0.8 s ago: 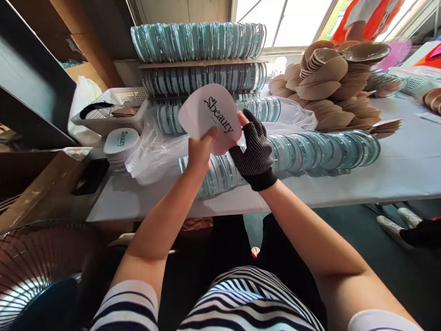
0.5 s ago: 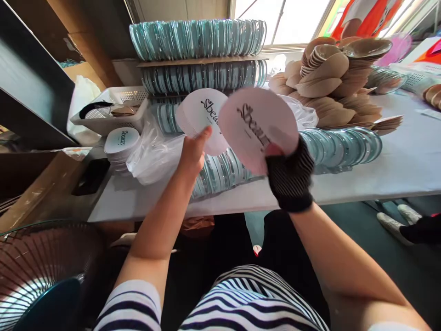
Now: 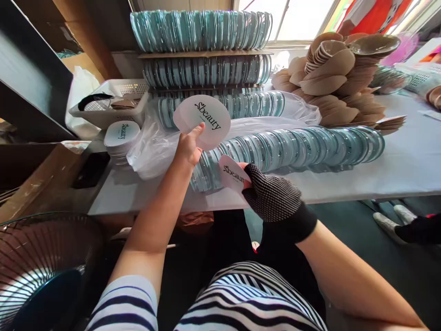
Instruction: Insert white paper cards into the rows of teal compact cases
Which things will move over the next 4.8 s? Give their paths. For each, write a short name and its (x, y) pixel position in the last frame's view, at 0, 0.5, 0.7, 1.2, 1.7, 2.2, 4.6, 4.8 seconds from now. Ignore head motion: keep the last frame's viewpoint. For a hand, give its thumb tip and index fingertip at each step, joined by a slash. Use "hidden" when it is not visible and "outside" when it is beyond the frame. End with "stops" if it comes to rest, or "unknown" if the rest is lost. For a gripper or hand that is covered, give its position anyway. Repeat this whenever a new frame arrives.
stack of white paper cards: (201, 121) (201, 121) (202, 122) (198, 120) (205, 121) (192, 111) hidden (118, 136)
white paper card: (234, 176) (226, 172) (222, 168) hidden hidden hidden hidden hidden
white paper card: hidden hidden hidden hidden (207, 119) (253, 109) hidden hidden
left hand: (204, 123)/(198, 111) (202, 122)/(196, 113) (203, 121)/(198, 112) (196, 122)/(195, 116) (209, 125)/(203, 115) (195, 116)/(185, 105) unknown
right hand: (244, 184)/(240, 164) (232, 169)/(234, 168) (231, 166)/(230, 167) (226, 175)/(225, 179) (235, 129)/(238, 112) (253, 141)/(254, 128) (252, 203)/(248, 200) (284, 197)/(278, 196)

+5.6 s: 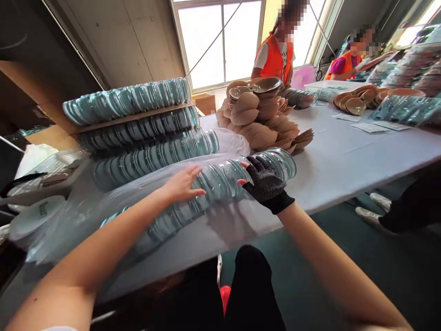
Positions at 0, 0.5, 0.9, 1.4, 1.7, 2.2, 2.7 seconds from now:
row of teal compact cases: (203, 190) (208, 147) (198, 160) (204, 158) (199, 161) (208, 168) (206, 172)
left hand: (205, 191)/(202, 167) (225, 190)/(226, 166) (261, 172)/(249, 158) (256, 177)/(247, 161) unknown
right hand: (240, 178)/(242, 162) (252, 168)/(253, 157) (269, 167)/(268, 159) (270, 168)/(270, 159) (275, 155)/(271, 161) (274, 165)/(268, 164) (278, 166)/(276, 167)

